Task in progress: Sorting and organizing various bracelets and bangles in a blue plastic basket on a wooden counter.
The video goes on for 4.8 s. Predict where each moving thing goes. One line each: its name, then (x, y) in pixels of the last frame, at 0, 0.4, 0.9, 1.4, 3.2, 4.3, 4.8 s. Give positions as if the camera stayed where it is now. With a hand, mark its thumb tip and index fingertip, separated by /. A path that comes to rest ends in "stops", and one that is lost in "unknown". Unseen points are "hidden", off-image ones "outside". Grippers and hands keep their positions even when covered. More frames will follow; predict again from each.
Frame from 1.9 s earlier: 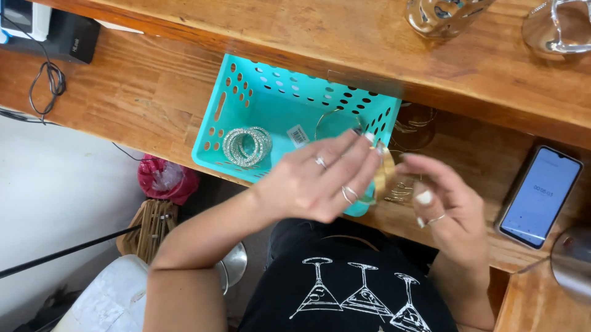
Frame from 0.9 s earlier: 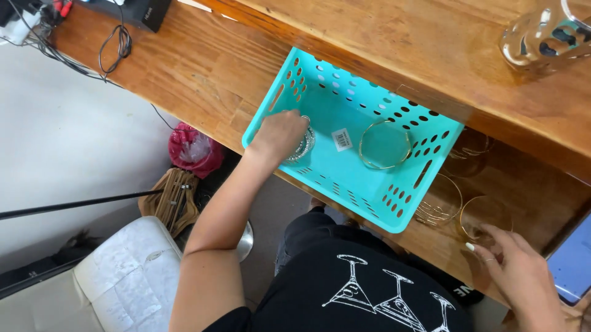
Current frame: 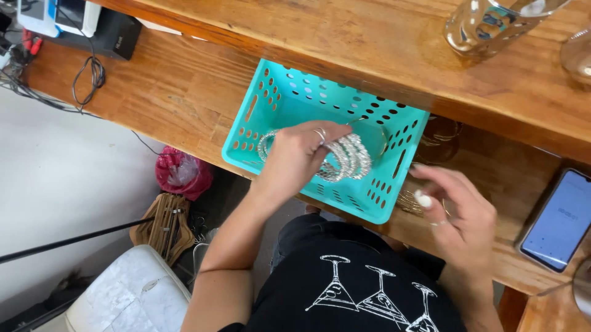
large rhinestone coil bracelet: (342, 157) (400, 177) (411, 180) (418, 178) hidden outside outside
small rhinestone coil bracelet: (271, 147) (271, 147) (271, 147) (271, 147) (284, 144) (363, 150) (386, 166)
left hand: (322, 142)/(348, 129) (382, 152)/(409, 143) (388, 152)/(420, 136) (389, 152)/(427, 130) (280, 127)/(288, 130) (353, 134)/(362, 116) (366, 152)/(387, 138)
right hand: (426, 194)/(420, 175) (390, 205)/(393, 183) (389, 203)/(392, 178) (395, 207)/(405, 187) (533, 214)/(542, 203) (385, 174)/(391, 148) (368, 195)/(379, 193)

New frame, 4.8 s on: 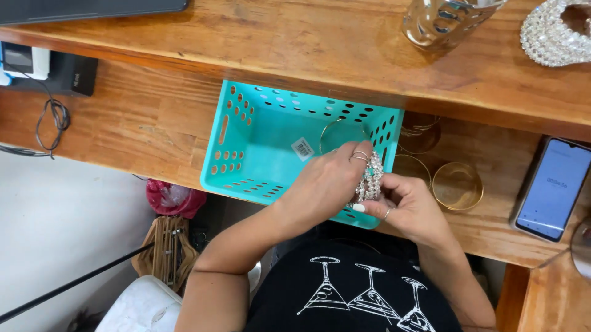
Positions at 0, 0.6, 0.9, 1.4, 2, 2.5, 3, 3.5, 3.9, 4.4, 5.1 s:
small rhinestone coil bracelet: (368, 179) (461, 171) (494, 139) (480, 137) stops
angular open gold cuff: (343, 137) (343, 137) (343, 137) (348, 139) (472, 203) (472, 191) (464, 190) stops
patterned gold bangle: (419, 124) (419, 124) (419, 124) (419, 124) (419, 124) (419, 124) (424, 119) (447, 155) (390, 197) (271, 130) (272, 136)
left hand: (347, 165)/(366, 148) (345, 176)/(335, 125) (306, 156)/(321, 156) (314, 145)/(329, 152) (430, 241)/(461, 241) (329, 197)/(375, 188) (403, 241)/(407, 240) (417, 253)/(423, 219) (380, 223)/(376, 222) (256, 148)/(256, 151) (367, 218)/(370, 188)
right hand: (356, 207)/(367, 203) (456, 193)/(462, 176) (475, 157)/(482, 153) (501, 155)/(501, 152) (468, 240)/(473, 239) (472, 213)/(472, 206) (439, 141)/(434, 116) (465, 171)/(465, 167) (434, 237)/(431, 213) (469, 182)/(463, 162) (410, 152)/(408, 144)

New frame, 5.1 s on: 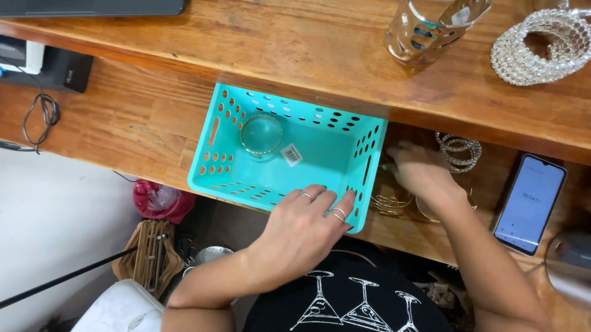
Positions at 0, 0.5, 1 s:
patterned gold bangle: (400, 152) (389, 208) (262, 127)
left hand: (346, 224)/(348, 193) (366, 246)/(376, 223) (269, 147)/(265, 149)
right hand: (392, 164)/(390, 156) (409, 236)/(401, 231) (439, 229)/(441, 215)

